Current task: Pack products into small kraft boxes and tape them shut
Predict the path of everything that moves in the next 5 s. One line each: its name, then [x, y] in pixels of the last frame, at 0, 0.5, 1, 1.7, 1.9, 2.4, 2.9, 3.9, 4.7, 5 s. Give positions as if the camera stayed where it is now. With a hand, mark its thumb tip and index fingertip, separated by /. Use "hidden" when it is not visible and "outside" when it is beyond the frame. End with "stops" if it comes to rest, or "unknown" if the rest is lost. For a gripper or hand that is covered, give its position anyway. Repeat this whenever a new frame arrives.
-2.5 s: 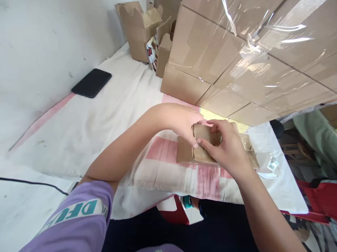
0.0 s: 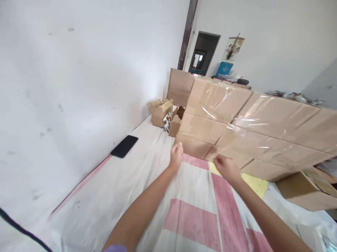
small kraft box with torn flaps: [161, 112] [161, 108] [146, 123] outside outside outside outside outside outside outside
white and yellow product pouch: [167, 123] [168, 118] [165, 140] outside outside [308, 247] outside outside outside hidden
left hand: [179, 143]/[179, 151] [164, 116]/[150, 110] [149, 136]/[129, 128] outside/[200, 198] outside/[216, 215] outside outside outside outside/[210, 238] outside/[216, 231]
right hand: [217, 161]/[216, 164] [163, 125]/[169, 121] [166, 144]/[166, 145] outside outside outside outside outside outside outside

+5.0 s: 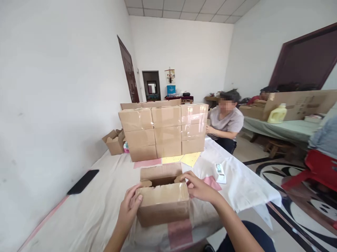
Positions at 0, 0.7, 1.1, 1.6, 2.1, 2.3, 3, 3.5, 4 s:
small kraft box with torn flaps: [163, 196] [166, 195] [165, 188] [163, 187] stops
left hand: [140, 194]/[142, 184] [161, 207]/[163, 188] [159, 197]/[160, 180] [162, 196]/[159, 180] [162, 192]/[159, 181] stops
right hand: [184, 190]/[180, 184] [184, 175]/[180, 182] [180, 179]/[176, 175] [179, 187]/[175, 174] [184, 189]/[179, 177] [191, 181]/[187, 177] [223, 171]/[224, 173] [220, 171]/[222, 174] [218, 170]/[220, 171]

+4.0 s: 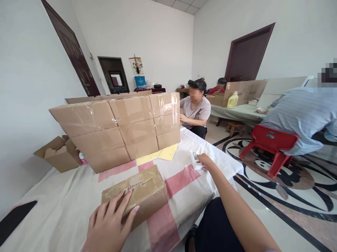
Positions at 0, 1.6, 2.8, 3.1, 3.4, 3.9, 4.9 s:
small kraft box with torn flaps: [135, 198] [130, 197] [130, 197] [130, 197] [130, 197] [130, 197] [132, 191]
left hand: [132, 206]/[129, 191] [201, 175]/[196, 158] [199, 170]/[194, 158] [199, 170]/[194, 158] [199, 169]/[194, 159] [193, 187]/[184, 172] [122, 201]/[119, 206]

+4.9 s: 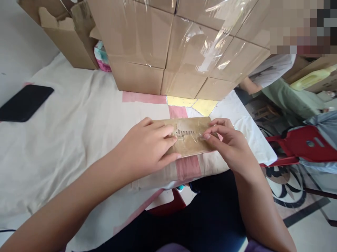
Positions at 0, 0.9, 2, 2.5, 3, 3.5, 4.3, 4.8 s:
small kraft box with torn flaps: [182, 138] [177, 144] [182, 143] [178, 143] [287, 102] [246, 94] [242, 95] [242, 95]
small kraft box with barcode marks: [66, 35] [66, 35] [66, 35] [66, 35] [66, 35] [66, 35] [52, 16] [61, 19]
pink and teal product packet: [102, 57] [102, 57] [102, 57] [102, 57] [102, 57] [99, 54] [94, 48] [100, 46]
left hand: [181, 149]/[170, 149] [186, 134]/[186, 138] [192, 155]/[196, 141] [181, 153]/[180, 156] [198, 179]/[201, 181] [194, 175]/[194, 172] [93, 60]/[51, 43] [92, 56]/[51, 40]
right hand: [205, 133]/[204, 135] [198, 130]/[198, 133] [202, 143]/[209, 110] [202, 158]/[201, 124] [294, 120]/outside [246, 94]/[269, 91] [87, 67]/[90, 58] [96, 54]/[97, 58]

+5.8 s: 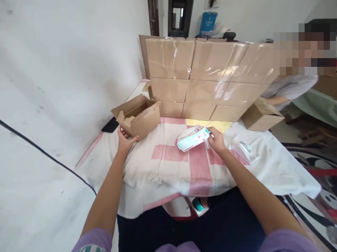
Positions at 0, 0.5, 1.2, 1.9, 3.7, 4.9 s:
small kraft box with barcode marks: [138, 118] [145, 121] [168, 136] [178, 149] [176, 148] [194, 154]
pink and teal product packet: [193, 138] [196, 148] [213, 146] [174, 120] [168, 150] hidden
left hand: [138, 136]/[121, 125] [139, 140]/[126, 126] [152, 154]/[146, 133] [157, 165]/[152, 140] [158, 169]/[151, 139] [167, 152]/[163, 135]
right hand: [208, 134]/[202, 133] [205, 152]/[199, 141] [218, 147]/[210, 134] [185, 125]/[177, 108] [177, 156]/[175, 157] [223, 143]/[219, 140]

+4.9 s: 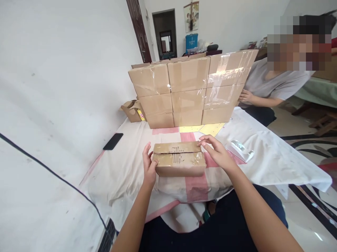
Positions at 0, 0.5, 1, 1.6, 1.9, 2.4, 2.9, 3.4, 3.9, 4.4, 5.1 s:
small kraft box with barcode marks: [179, 158] [180, 158] [179, 140] [173, 140] stops
left hand: [155, 160]/[149, 144] [173, 169]/[175, 154] [175, 148]/[176, 137] [248, 156]/[249, 147] [250, 157]/[249, 147] [249, 157]/[247, 141] [243, 149]/[248, 147] stops
right hand: [201, 143]/[199, 141] [201, 146]/[195, 144] [252, 138]/[248, 142] [249, 148]/[249, 153] [248, 147]/[249, 151] [246, 144]/[251, 150] [251, 147]/[254, 154] [252, 150]/[255, 155] [255, 153]/[254, 156] [262, 153]/[265, 159] [253, 151]/[258, 160]

